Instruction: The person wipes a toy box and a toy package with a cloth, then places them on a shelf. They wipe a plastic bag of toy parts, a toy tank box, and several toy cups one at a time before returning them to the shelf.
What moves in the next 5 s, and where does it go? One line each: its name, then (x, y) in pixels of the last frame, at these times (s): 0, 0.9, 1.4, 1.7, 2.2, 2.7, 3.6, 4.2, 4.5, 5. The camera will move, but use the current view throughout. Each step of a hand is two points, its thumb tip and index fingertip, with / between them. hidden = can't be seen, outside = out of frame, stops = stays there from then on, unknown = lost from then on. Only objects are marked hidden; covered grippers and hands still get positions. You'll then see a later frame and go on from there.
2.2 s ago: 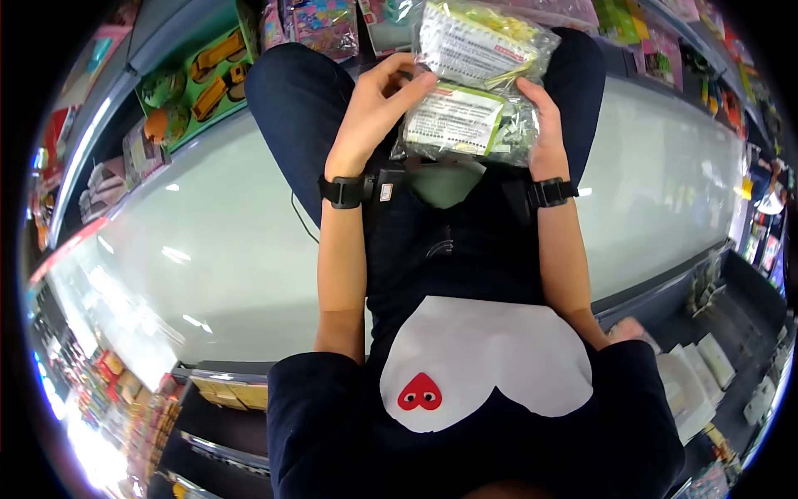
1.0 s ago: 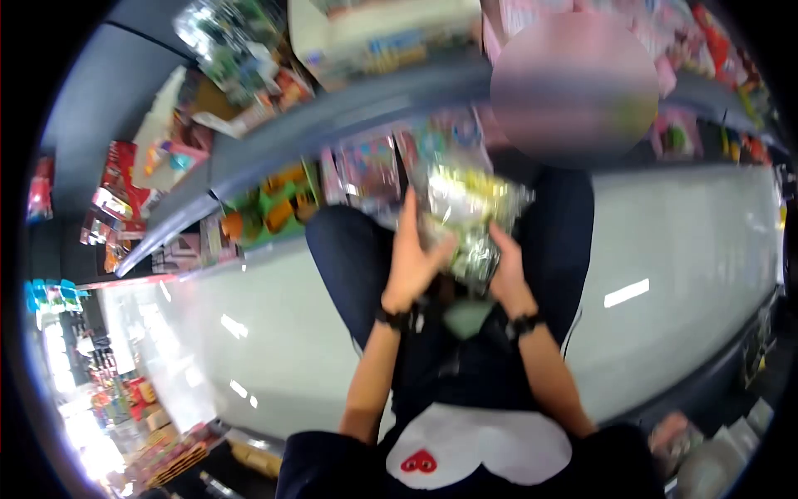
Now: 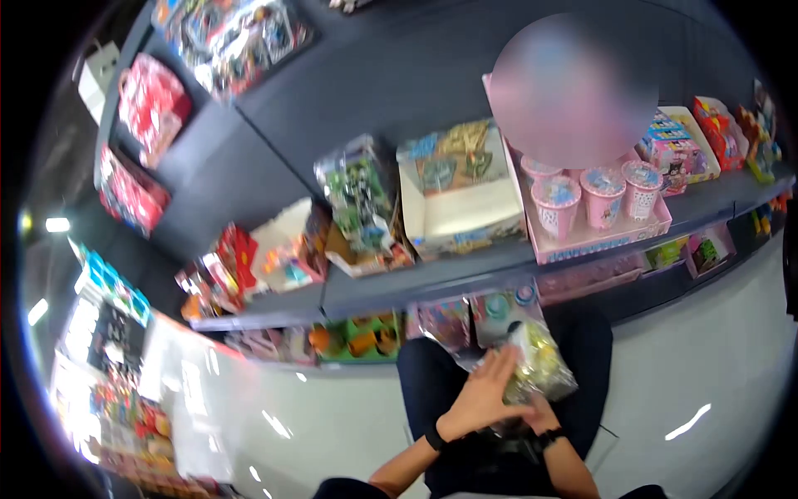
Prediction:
clear plastic bags of toy parts: (534, 364) (520, 373) stops
toy tank display box: (459, 187) (464, 192) (467, 205) (464, 205) (461, 205) (464, 206) (460, 202) (461, 200) (458, 202) (452, 197)
left hand: (530, 407)/(514, 352) (441, 167)/(438, 142) (442, 167)/(439, 152) (440, 161)/(437, 158) (444, 166)/(439, 155) (464, 175)/(461, 130) (447, 129)/(445, 128) (490, 217)/(493, 218) (483, 204)/(492, 200) (456, 203)/(478, 203)
right hand: (533, 377)/(519, 373) (527, 385)/(520, 377) (521, 390)/(517, 378) (522, 390)/(517, 376) stops

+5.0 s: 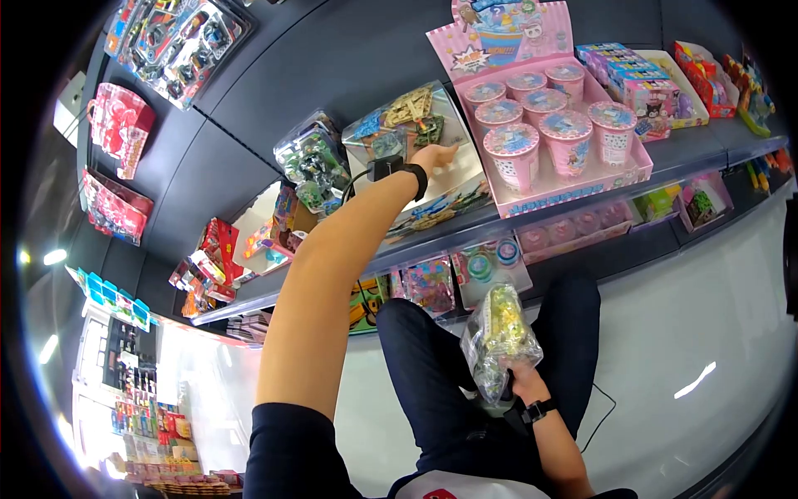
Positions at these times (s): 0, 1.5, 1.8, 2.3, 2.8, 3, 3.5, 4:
clear plastic bags of toy parts: (500, 342) (477, 353) (470, 348) (493, 342) (341, 158) (325, 172) (276, 262) (276, 269)
toy tank display box: (416, 160) (418, 166) (418, 166) (418, 166) (418, 166) (418, 166) (413, 159) (378, 147)
gray and blue cleaning cloth: hidden (519, 347) (513, 349) (521, 360) (493, 342) (481, 332) (437, 212) (394, 242)
left hand: (419, 165)/(443, 163) (442, 364)/(440, 342) (434, 363)/(416, 319) (448, 354)/(454, 323) (310, 174)/(283, 154) (299, 189)/(270, 174) (260, 293)/(234, 283) (261, 295)/(239, 281)
right hand: (500, 361)/(499, 342) (501, 356)/(502, 336) (486, 366)/(490, 343) (492, 361)/(501, 334) (488, 352)/(489, 331) (461, 347)/(466, 319) (413, 220)/(416, 203) (355, 218)/(386, 208)

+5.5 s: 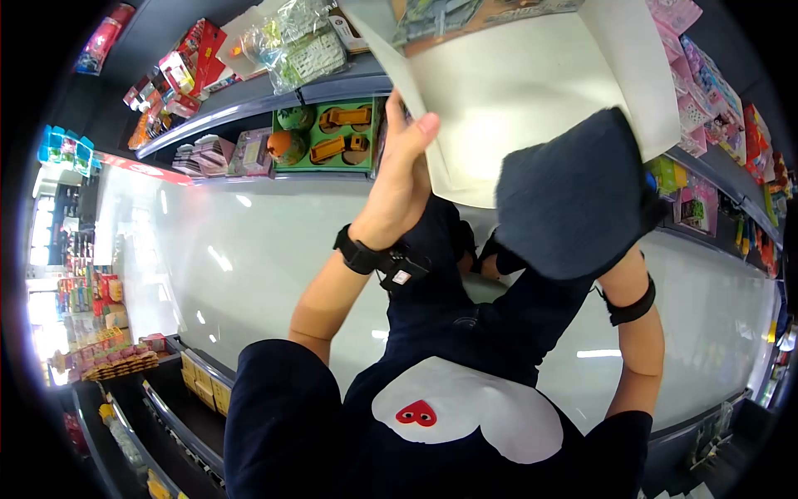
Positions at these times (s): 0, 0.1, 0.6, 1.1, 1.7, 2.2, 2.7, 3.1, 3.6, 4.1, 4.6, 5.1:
toy tank display box: (517, 87) (509, 87) (474, 113) (505, 83) (498, 102) (519, 122) (531, 118) (528, 151) (534, 152) (524, 79) (558, 62) (516, 122)
gray and blue cleaning cloth: (576, 193) (559, 215) (647, 185) (496, 118) (482, 135) (551, 125) (515, 186) (536, 189) (558, 242) (580, 176) (539, 163) (596, 49)
left hand: (422, 116)/(423, 83) (420, 127)/(428, 100) (415, 175)/(384, 125) (423, 170)/(412, 124) (413, 141)/(463, 121) (437, 143)/(476, 132) (436, 144)/(476, 144) (429, 152)/(469, 139) (439, 160)/(493, 148) (436, 132)/(387, 79) (445, 141)/(443, 137) (482, 172)/(460, 182)
right hand: (597, 148)/(616, 124) (592, 155)/(609, 131) (715, 158)/(714, 129) (484, 126)/(484, 104) (474, 180)/(454, 144) (544, 140)/(529, 100) (497, 183)/(479, 168) (522, 212)/(524, 170) (504, 217)/(520, 168) (540, 169)/(560, 133) (491, 197)/(488, 161) (638, 46)/(631, 17)

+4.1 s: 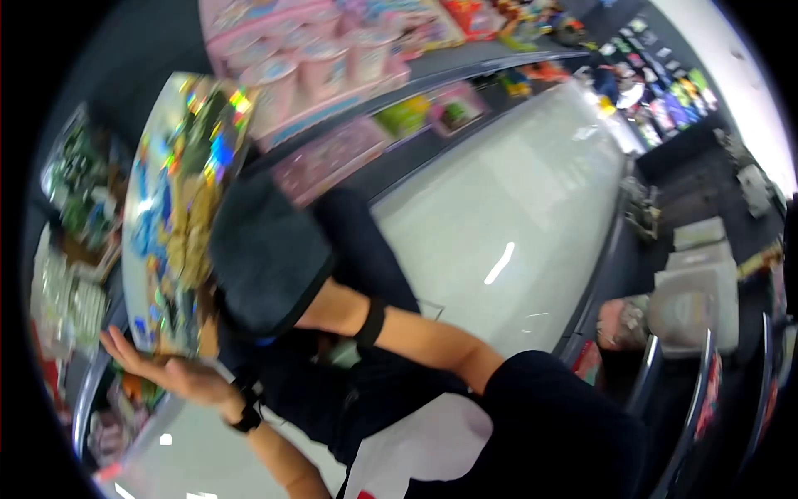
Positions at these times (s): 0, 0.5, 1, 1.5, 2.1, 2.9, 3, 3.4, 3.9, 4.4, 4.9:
toy tank display box: (187, 212) (206, 159) (202, 258) (196, 265) (197, 257) (190, 286) (196, 281) (251, 245) (245, 272) (260, 299) (257, 283)
gray and blue cleaning cloth: (268, 256) (224, 294) (178, 158) (262, 175) (256, 312) (300, 348) (326, 343) (345, 322) (329, 222) (339, 297) (365, 239)
left hand: (162, 342)/(116, 325) (182, 325)/(184, 315) (213, 329)/(216, 342) (262, 323)/(229, 328) (281, 365)/(264, 345) (256, 363)/(251, 321) (273, 368)/(266, 322) (335, 361)/(257, 286) (311, 380)/(315, 323) (281, 334)/(278, 316) (255, 349)/(259, 338)
right hand: (239, 285)/(220, 248) (219, 358)/(193, 340) (202, 109)/(180, 91) (280, 143)/(262, 111) (269, 321)/(229, 307) (332, 388)/(276, 373) (357, 386)/(299, 362) (350, 371)/(314, 357) (322, 194)/(303, 155) (328, 288)/(330, 267) (357, 231)/(344, 211)

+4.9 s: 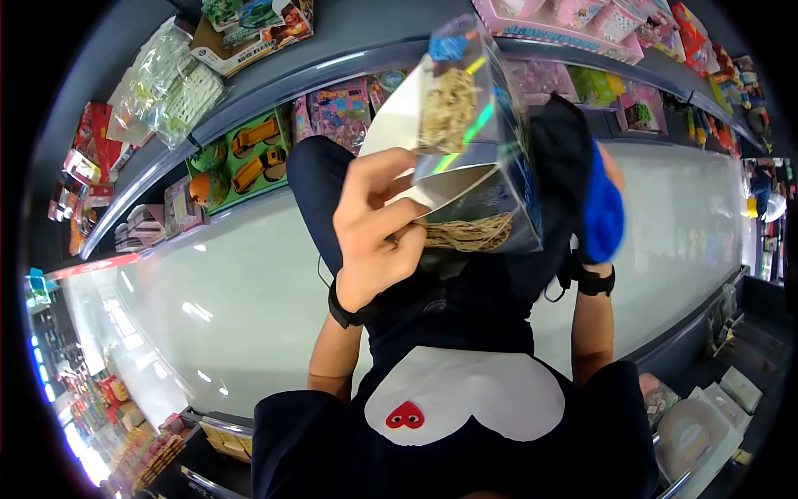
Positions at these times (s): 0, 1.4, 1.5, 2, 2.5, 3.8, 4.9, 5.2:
toy tank display box: (459, 150) (484, 144) (480, 138) (444, 187) (430, 191) (317, 127) (304, 151) (326, 151)
gray and blue cleaning cloth: (580, 181) (553, 206) (539, 222) (579, 117) (574, 163) (533, 182) (503, 159) (513, 208)
left hand: (407, 216)/(424, 207) (487, 240)/(485, 136) (499, 247)/(493, 153) (451, 296)/(447, 216) (450, 312)/(460, 290) (265, 258)/(288, 192) (279, 248)/(286, 198) (279, 243)/(280, 195)
right hand: (580, 169)/(574, 142) (531, 216)/(544, 188) (511, 234)/(516, 209) (599, 129)/(603, 111) (589, 167)/(591, 150) (504, 220)/(514, 153) (507, 188)/(513, 167) (493, 255)/(507, 225)

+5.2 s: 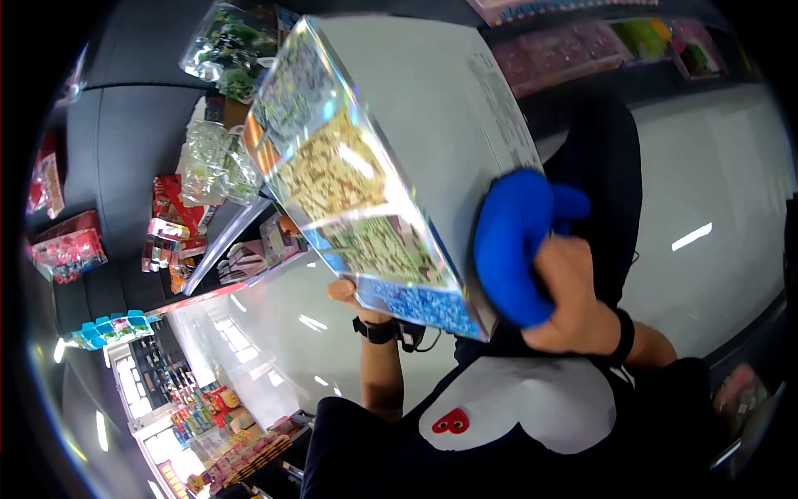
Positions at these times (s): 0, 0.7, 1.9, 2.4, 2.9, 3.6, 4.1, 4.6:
toy tank display box: (393, 175) (140, 320) (179, 160) stops
gray and blue cleaning cloth: (521, 243) (584, 224) (578, 203) (352, 24) (394, 37) (377, 9) (385, 14) (378, 17)
left hand: (347, 281)/(346, 236) (189, 409)/(164, 392) (222, 160)/(198, 132) (278, 55)/(247, 50) (362, 70)/(365, 38) outside (377, 2)/(355, 13) (413, 21)/(380, 22)
right hand: (502, 296)/(513, 264) (588, 239)/(595, 196) (582, 208)/(572, 175) outside (385, 43)/(384, 17) (363, 3)/outside (374, 25)/(397, 3) (399, 57)/(398, 15)

